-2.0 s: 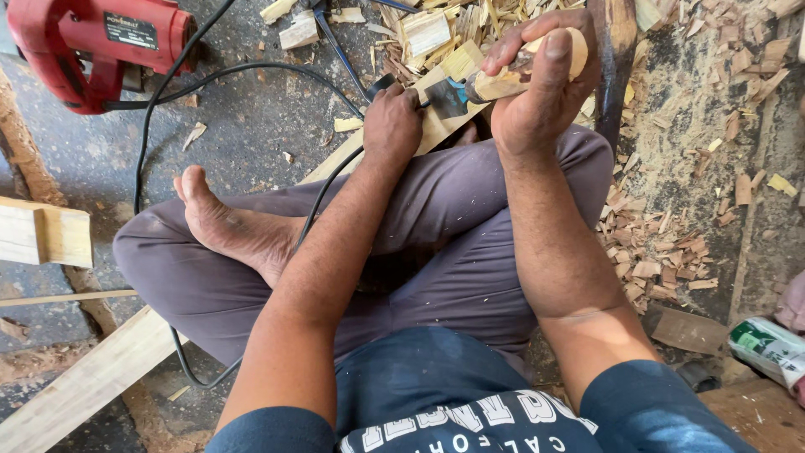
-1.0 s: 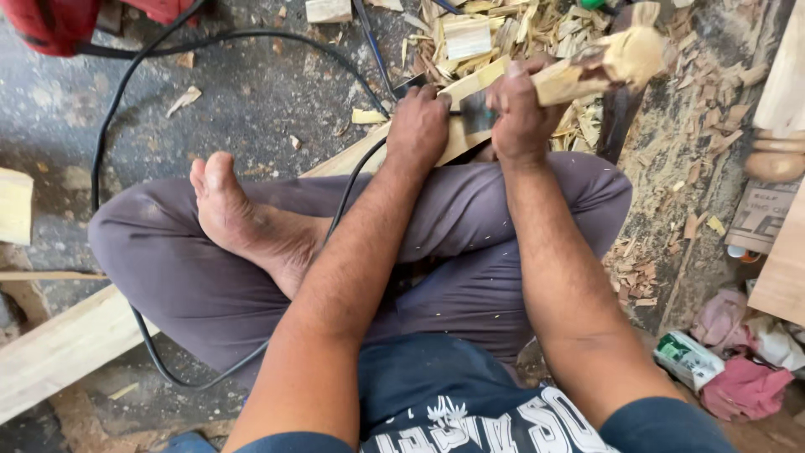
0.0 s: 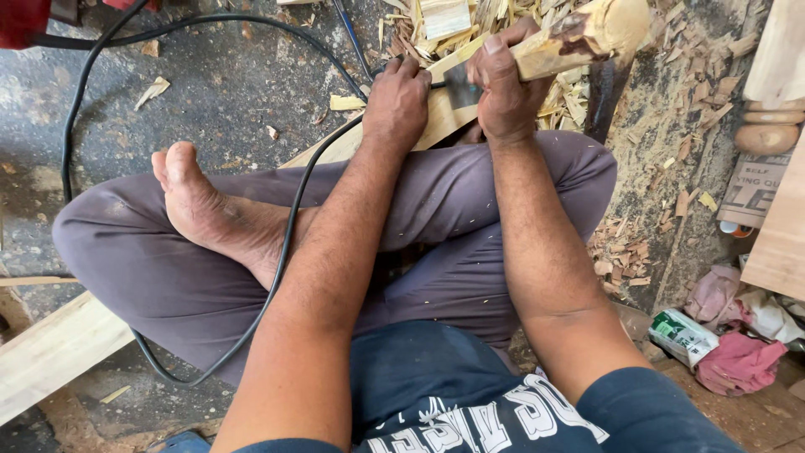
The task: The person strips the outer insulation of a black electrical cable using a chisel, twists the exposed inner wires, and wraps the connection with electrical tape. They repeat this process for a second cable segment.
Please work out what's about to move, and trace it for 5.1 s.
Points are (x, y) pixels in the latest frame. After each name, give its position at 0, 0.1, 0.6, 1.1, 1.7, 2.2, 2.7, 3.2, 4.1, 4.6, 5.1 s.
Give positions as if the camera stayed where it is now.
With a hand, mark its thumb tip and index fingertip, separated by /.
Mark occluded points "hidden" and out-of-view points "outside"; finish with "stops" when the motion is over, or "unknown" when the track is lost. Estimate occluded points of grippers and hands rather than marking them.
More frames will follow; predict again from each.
wide chisel with wooden handle: (531, 59) (531, 57) (514, 45) (522, 28) (526, 47) (520, 44) (514, 27) (530, 51) (519, 46) (530, 58) (560, 61)
black electrical cable: (348, 125) (349, 124) (345, 126) (342, 127) (341, 117) (344, 114) (346, 129) (347, 111) (351, 128) (349, 123) (331, 111)
left hand: (417, 87)/(423, 79) (417, 87)/(424, 78) (419, 91)/(423, 81) (423, 81)/(425, 74) (427, 89)/(419, 84) (422, 87)/(423, 86) (420, 77)/(423, 82) (422, 83)/(424, 89) (418, 93)/(423, 84) (428, 92)/(432, 92) (418, 73)/(418, 62)
right hand: (495, 43)/(500, 58) (495, 41)/(500, 55) (482, 31)/(489, 35) (494, 7)/(504, 11) (490, 28)/(492, 39) (487, 31)/(489, 42) outside/(482, 21) (503, 17)/(496, 35) (488, 22)/(483, 39) (499, 31)/(500, 45) (538, 32)/(538, 42)

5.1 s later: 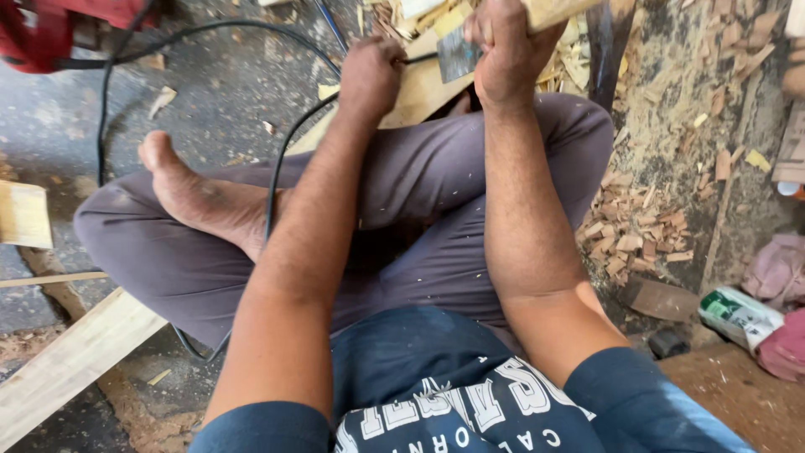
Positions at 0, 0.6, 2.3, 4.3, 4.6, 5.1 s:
wide chisel with wooden handle: (535, 15) hidden (459, 4) hidden outside outside
black electrical cable: (324, 102) (397, 66) (327, 112) (388, 30) (367, 26) (350, 64)
left hand: (404, 54)/(405, 43) (389, 66)/(387, 63) (389, 50)/(394, 51) (385, 39)/(384, 29) (360, 47)/(360, 32) (343, 80)/(340, 65)

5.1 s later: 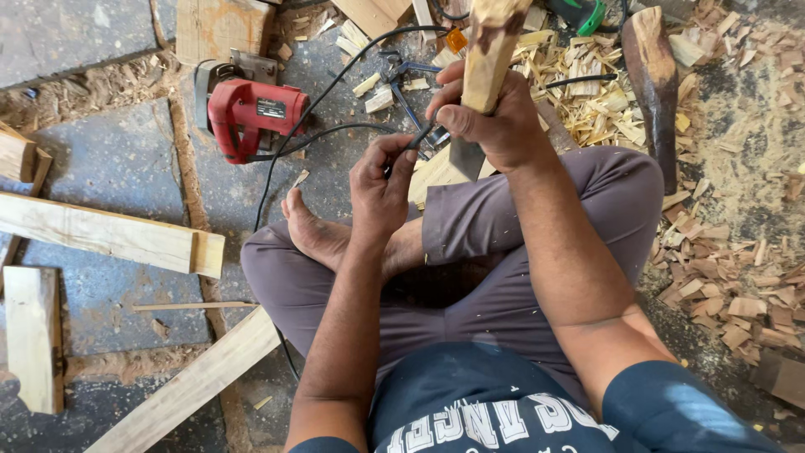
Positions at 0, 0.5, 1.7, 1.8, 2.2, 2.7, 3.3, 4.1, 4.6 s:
wide chisel with wooden handle: (482, 83) (493, 70) (458, 143) stops
black electrical cable: (416, 140) (402, 133) (403, 154) (407, 153) (413, 169) (417, 183) (436, 216) (441, 256) (440, 258)
left hand: (413, 151)/(411, 142) (398, 157)/(400, 139) (406, 155)/(416, 154) (410, 161)/(418, 164) (407, 174)/(416, 170) (417, 192)/(416, 180) (432, 226)/(434, 212) (428, 262)/(435, 266) (426, 261)/(438, 272)
right hand: (445, 110)/(442, 83) (468, 62)/(468, 70) (418, 140)/(398, 127) (411, 142)/(396, 129) (425, 166)/(425, 177) (427, 181)/(435, 163) (455, 199)/(458, 209) (456, 256)/(464, 259) (447, 268)/(457, 250)

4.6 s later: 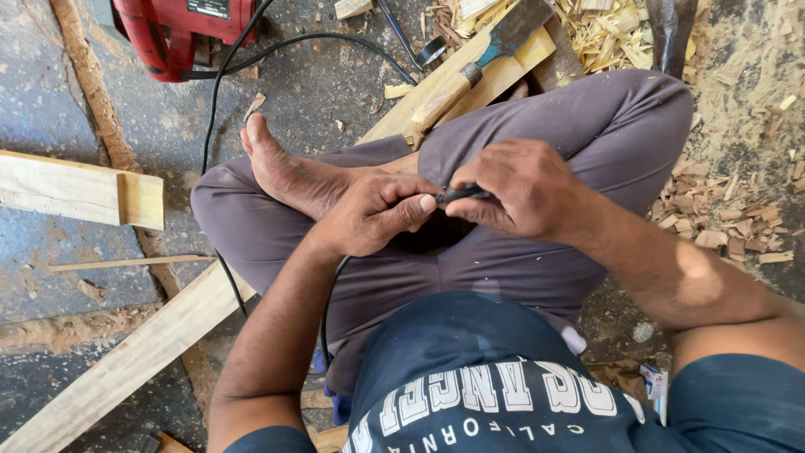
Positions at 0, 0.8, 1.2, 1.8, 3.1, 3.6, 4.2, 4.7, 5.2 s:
black electrical cable: (444, 198) (445, 199) (449, 208) (452, 254) (437, 266) (448, 328) (468, 336) (452, 299) (452, 292)
left hand: (428, 202)/(438, 213) (433, 203)/(447, 208) (437, 211)/(453, 213) (446, 269)/(447, 261) (425, 286)/(418, 280) (440, 338)/(440, 339) (460, 343)/(464, 351) (451, 310)/(458, 302) (445, 302)/(450, 297)
right hand: (456, 209)/(464, 189) (465, 213)/(464, 199) (473, 207)/(474, 227) (460, 272)/(485, 252) (460, 269)/(439, 233) (463, 351)/(492, 316) (487, 350)/(507, 315) (480, 308)/(452, 288) (459, 307)/(452, 273)

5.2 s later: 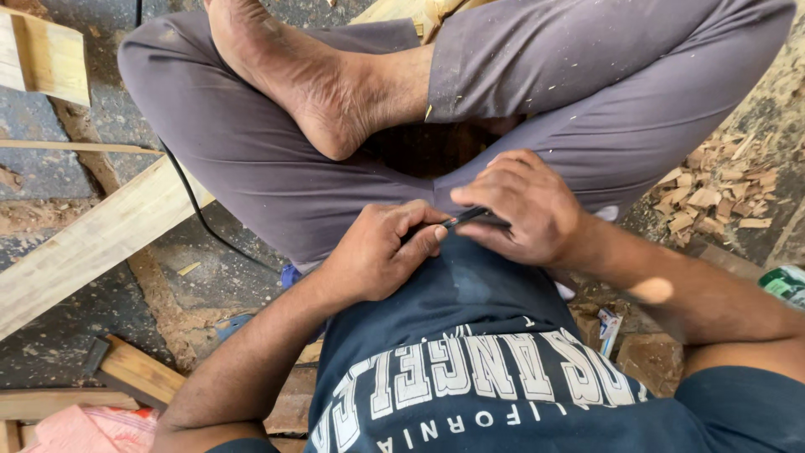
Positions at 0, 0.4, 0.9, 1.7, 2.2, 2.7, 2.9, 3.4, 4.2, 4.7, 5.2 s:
wide chisel with wooden handle: (438, 11) (438, 11) (438, 11) (438, 11) (438, 11) (438, 11) (438, 11) (438, 11) (438, 11) (438, 11) outside
black electrical cable: (453, 221) (453, 237) (459, 260) (454, 252) (450, 245) (445, 206) (447, 184) (463, 112) (440, 123) outside outside
left hand: (443, 233)/(447, 228) (446, 253)/(440, 240) (453, 272)/(451, 257) (443, 267)/(442, 251) (440, 258)/(440, 242) (429, 217)/(435, 203) (432, 195)/(439, 189) (439, 123)/(453, 124) (426, 129)/(419, 115) outside outside
right hand: (459, 239)/(457, 201) (465, 253)/(464, 222) (470, 281)/(481, 259) (463, 270)/(463, 247) (456, 262)/(453, 241) (488, 203)/(487, 188) (492, 161)/(481, 160) (493, 108)/(480, 66) (488, 130)/(470, 103) outside outside

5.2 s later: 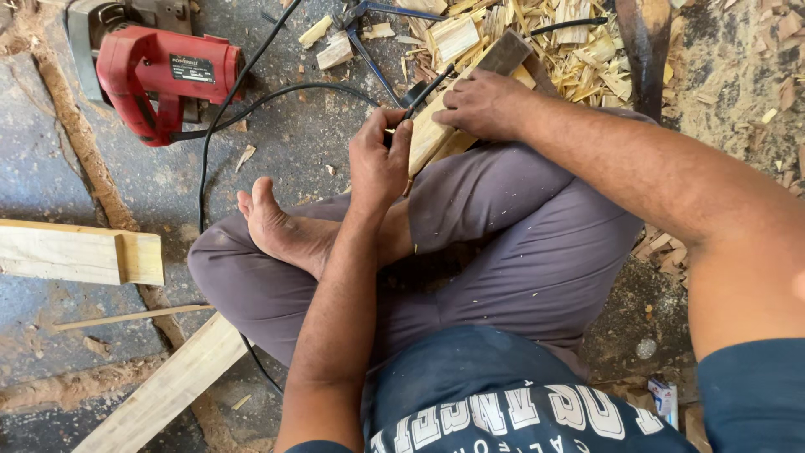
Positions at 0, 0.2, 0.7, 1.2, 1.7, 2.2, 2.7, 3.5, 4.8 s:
wide chisel with wooden handle: (475, 78) (485, 69) (591, 51) (529, 63) (582, 72) (603, 61) (558, 50) (503, 109) (503, 109)
black electrical cable: (413, 107) (413, 101) (449, 105) (449, 109) (457, 105) (461, 104) (457, 105) (413, 191) (418, 323)
left hand: (408, 121)/(404, 117) (404, 122)/(401, 115) (441, 115)/(435, 118) (443, 118)/(436, 120) (447, 118)/(442, 118) (446, 116)/(445, 114) (445, 113)/(442, 114) (405, 203)/(406, 198) (414, 335)/(420, 334)
right hand: (466, 118)/(439, 112) (469, 85)/(462, 72) (556, 42)/(578, 44) (485, 74)/(519, 45) (521, 65)/(534, 58) (525, 54)/(545, 44) (512, 56)/(521, 52) (449, 209)/(447, 161) unknown

